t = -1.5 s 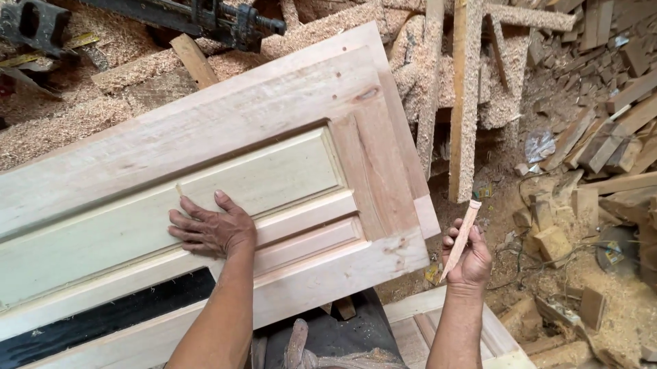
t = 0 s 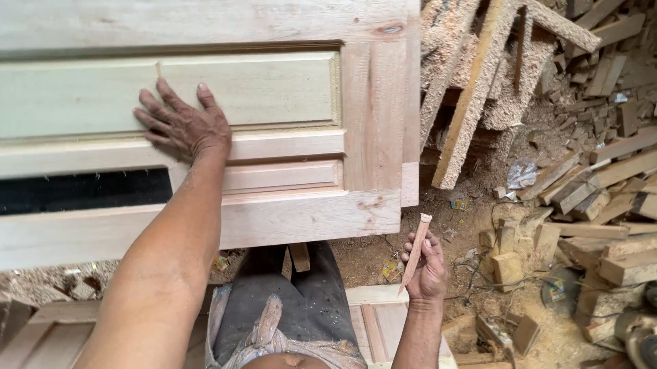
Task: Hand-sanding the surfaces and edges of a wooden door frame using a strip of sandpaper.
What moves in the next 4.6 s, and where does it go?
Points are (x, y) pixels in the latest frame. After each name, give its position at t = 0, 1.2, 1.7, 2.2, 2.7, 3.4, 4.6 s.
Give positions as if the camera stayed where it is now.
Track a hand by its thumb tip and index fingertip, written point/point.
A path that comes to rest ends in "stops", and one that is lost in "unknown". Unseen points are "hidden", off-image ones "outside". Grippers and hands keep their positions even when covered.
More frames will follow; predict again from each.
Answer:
thin pinkish sanding strip: (415, 253) (414, 197) (403, 120) (401, 69) (399, 31) (406, 32) (378, 51)
left hand: (200, 83)/(154, 81) (203, 85)/(162, 80) (205, 81)/(161, 75) (201, 73)/(157, 68) stops
right hand: (424, 243)/(424, 234) (424, 184)/(424, 175) (412, 101)/(413, 93) (408, 46)/(406, 40) (403, 32)/(401, 24) (406, 40)/(406, 32) (376, 61)/(377, 56)

